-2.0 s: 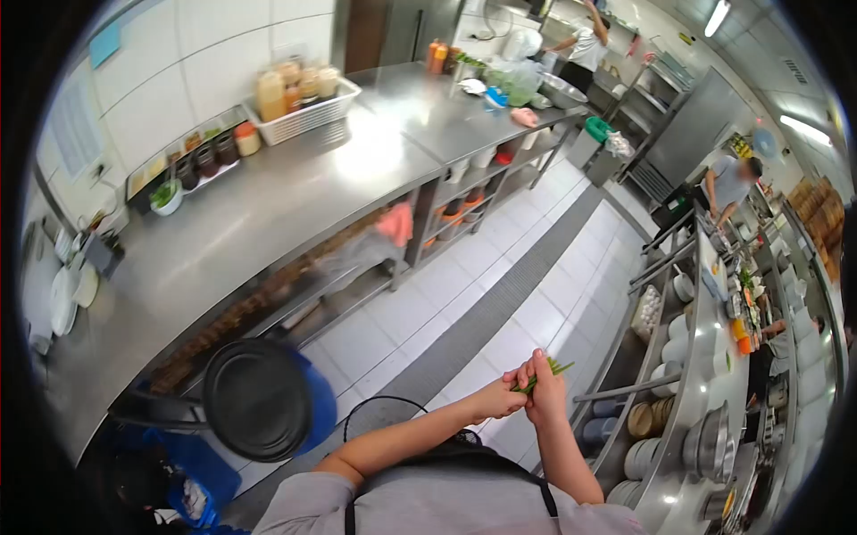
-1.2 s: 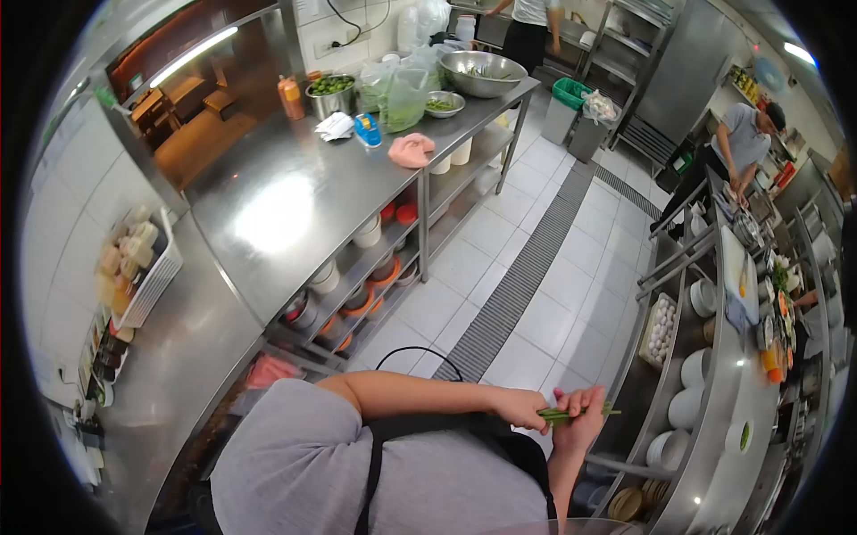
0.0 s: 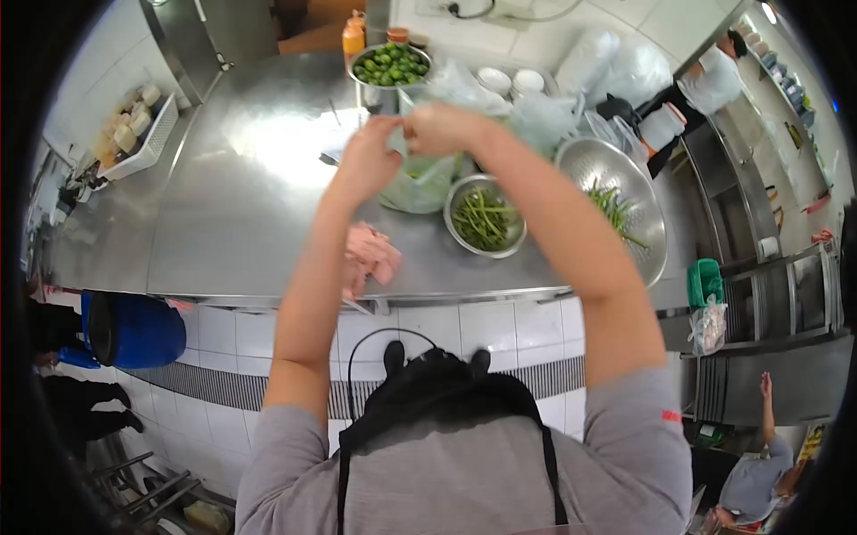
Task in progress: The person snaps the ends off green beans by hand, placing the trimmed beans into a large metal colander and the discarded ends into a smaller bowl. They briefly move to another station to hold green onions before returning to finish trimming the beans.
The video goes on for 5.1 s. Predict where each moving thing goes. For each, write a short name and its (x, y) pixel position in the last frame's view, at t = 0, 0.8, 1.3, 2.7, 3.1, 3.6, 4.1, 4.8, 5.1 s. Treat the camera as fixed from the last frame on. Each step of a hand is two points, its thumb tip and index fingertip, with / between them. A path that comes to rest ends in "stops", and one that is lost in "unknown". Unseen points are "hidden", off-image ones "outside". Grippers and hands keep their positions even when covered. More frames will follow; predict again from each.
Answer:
bunch of green beans: hidden hidden hidden (607, 227) (634, 189) (634, 188) (644, 192) (576, 156) (518, 193)
left hand: (392, 149)/(399, 117) (637, 213)/(635, 203) (621, 212)/(614, 211) (609, 196)/(612, 196) (647, 195)/(641, 197) (647, 194)/(644, 198) (655, 197)/(649, 199) (586, 165)/(584, 167) (523, 172)/(531, 174)
right hand: (418, 148)/(424, 141) (636, 211)/(633, 211) (647, 198)/(640, 202) (603, 208)/(602, 204) (639, 201)/(636, 205) (655, 196)/(643, 198) (653, 185)/(645, 195) (623, 155)/(625, 161) (528, 159)/(527, 171)

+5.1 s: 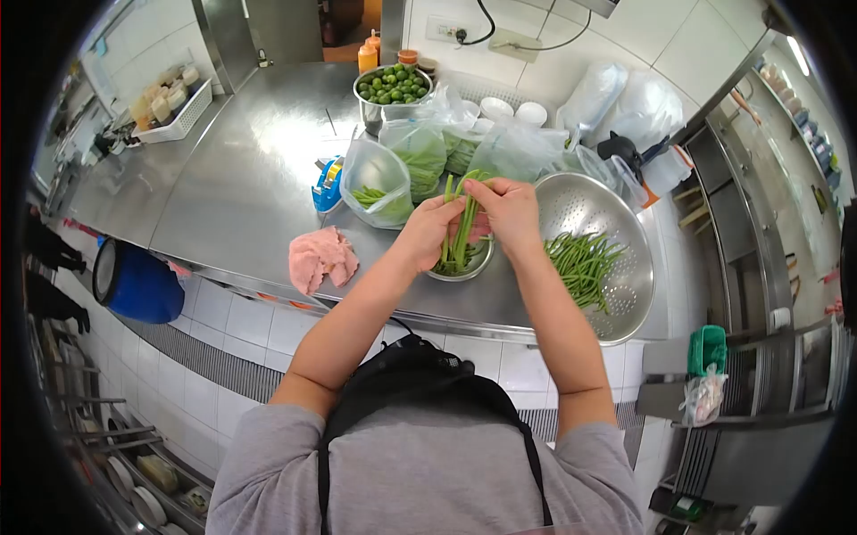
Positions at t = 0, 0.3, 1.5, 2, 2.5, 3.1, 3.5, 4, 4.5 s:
bunch of green beans: (458, 214) (412, 205) (428, 222) (429, 228) (429, 230) (427, 236) (444, 244) (446, 216) (425, 212)
left hand: (466, 193)/(479, 197) (426, 210)/(428, 219) (427, 225)/(421, 229) (424, 236)/(427, 234) (424, 238)/(427, 234) (437, 218)/(451, 220) (456, 228)/(468, 225) (450, 199)/(460, 194) (425, 189)/(433, 181)
right hand: (470, 179)/(472, 192) (449, 203)/(452, 202) (453, 242)/(453, 236) (458, 228)/(455, 217) (450, 224)/(453, 217) (476, 233)/(483, 232) (458, 218)/(463, 216) (455, 245)/(458, 242) (474, 222)/(475, 220)

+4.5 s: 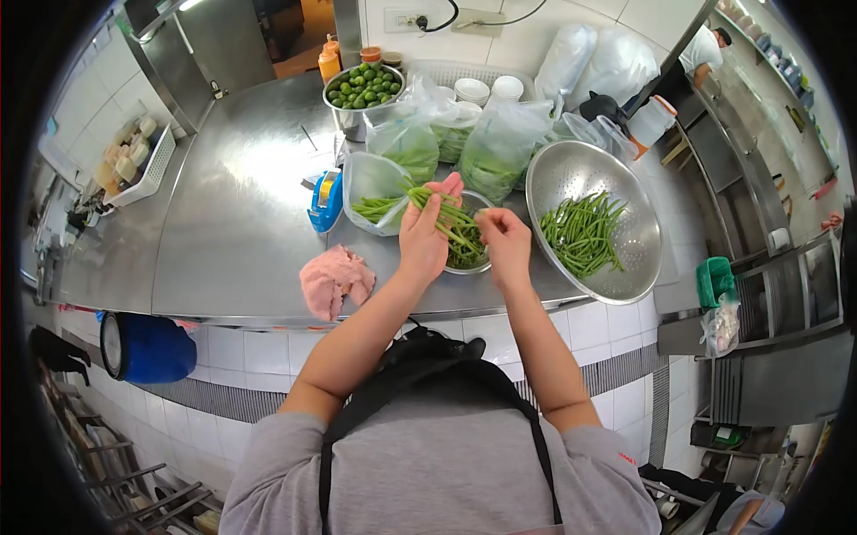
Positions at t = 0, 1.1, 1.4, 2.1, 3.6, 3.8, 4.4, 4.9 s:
bunch of green beans: (439, 214) (442, 209) (444, 211) (438, 200) (387, 153) (396, 188) stops
small clear plastic bag of beans: (376, 194) (376, 194) (376, 194) (376, 194) (376, 194) (385, 209) (391, 197) (369, 205)
left hand: (435, 191)/(441, 181) (440, 190)/(448, 181) (446, 191)/(453, 184) (439, 185)/(446, 179) (393, 155)/(401, 154) (385, 183)/(397, 174) (384, 206)/(392, 174) (537, 210)/(529, 205)
right hand: (487, 212)/(487, 210) (476, 219)/(472, 213) (473, 211)/(473, 211) (468, 225)/(467, 214) (442, 197)/(446, 186) (409, 180)/(411, 176) (489, 162)/(489, 164) (583, 229)/(582, 224)

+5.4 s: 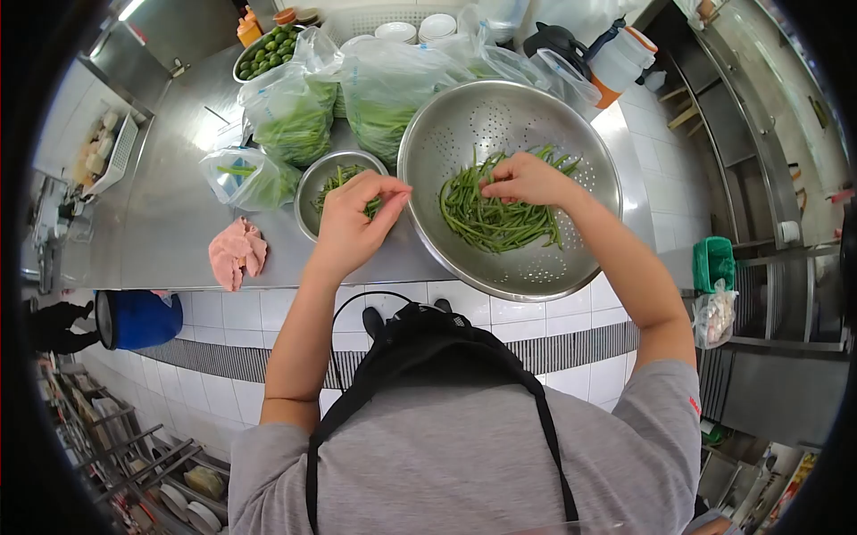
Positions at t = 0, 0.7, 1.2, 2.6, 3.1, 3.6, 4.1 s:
bunch of green beans: hidden (483, 162) (401, 184) (458, 190) (447, 176) (421, 184) (506, 147)
left hand: (404, 193)/(406, 184) (486, 163)/(497, 161) (401, 145)/(419, 145) (470, 161)/(486, 168) (439, 143)/(464, 140) (441, 140)/(458, 135) (543, 145)/(537, 146)
right hand: (487, 193)/(495, 193) (496, 144)/(482, 145) (465, 177)/(468, 178) (498, 151)/(488, 156) (487, 205)/(477, 197) (504, 177)/(503, 174) (549, 115)/(544, 116)

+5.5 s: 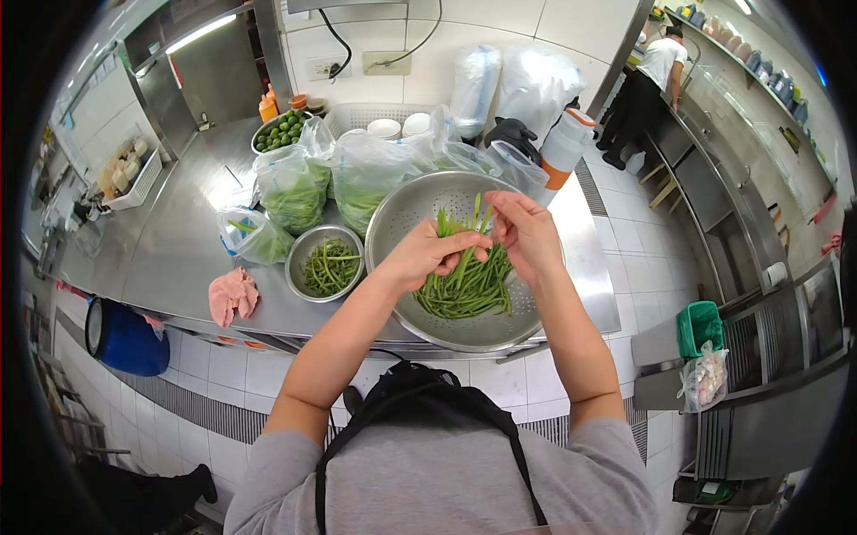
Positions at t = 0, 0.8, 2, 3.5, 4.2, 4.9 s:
bunch of green beans: (450, 234) (444, 240) (231, 269) (255, 261) (275, 261) (301, 261)
left hand: (478, 233)/(485, 241) (467, 236)/(474, 248) (248, 266)/(258, 280) (258, 240)/(269, 253) (291, 258)/(287, 271) (297, 271)/(288, 275)
right hand: (496, 197)/(487, 196) (499, 199)/(490, 191) (268, 258)/(267, 254) (308, 257)/(312, 252) (292, 254)/(290, 251) (303, 260)/(307, 255)

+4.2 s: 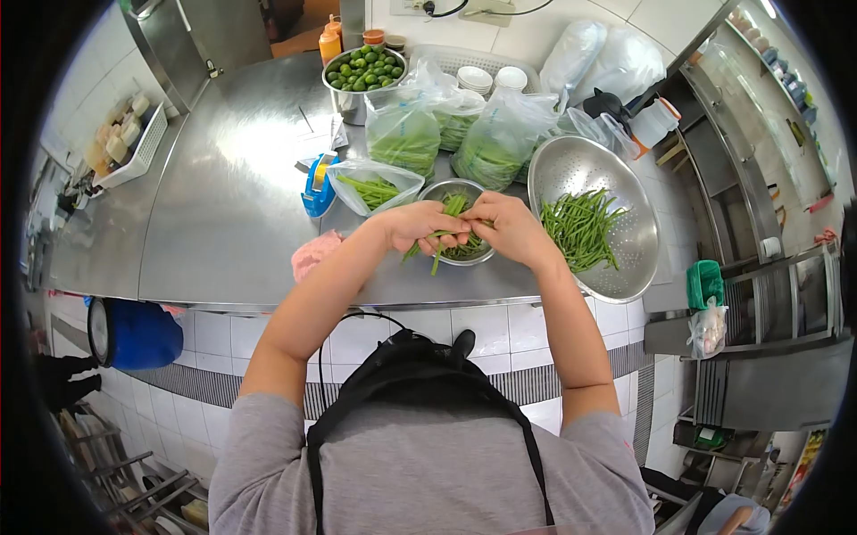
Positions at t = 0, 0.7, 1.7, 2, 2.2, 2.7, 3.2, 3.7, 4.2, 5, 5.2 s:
bunch of green beans: (443, 225) (453, 222) (444, 219) (453, 218) (459, 218) (444, 202) (436, 195) (451, 201) (432, 195) (425, 196) (466, 211)
left hand: (470, 221)/(461, 236) (451, 233)/(432, 238) (448, 213)/(445, 207) (454, 217)/(452, 213) (461, 211)/(462, 211) (445, 164)/(457, 166) (423, 149)/(427, 158) (449, 157)/(450, 176) (415, 148)/(419, 165) (450, 169)/(446, 189) (484, 213)/(469, 211)
right hand: (474, 217)/(468, 214) (479, 223)/(479, 217) (487, 216)/(487, 205) (480, 218)/(482, 216) (499, 203)/(501, 199) (472, 225)/(470, 223) (479, 210)/(477, 209) (466, 225)/(469, 222) (480, 208)/(481, 200) (476, 202)/(471, 209) (499, 178)/(474, 175)

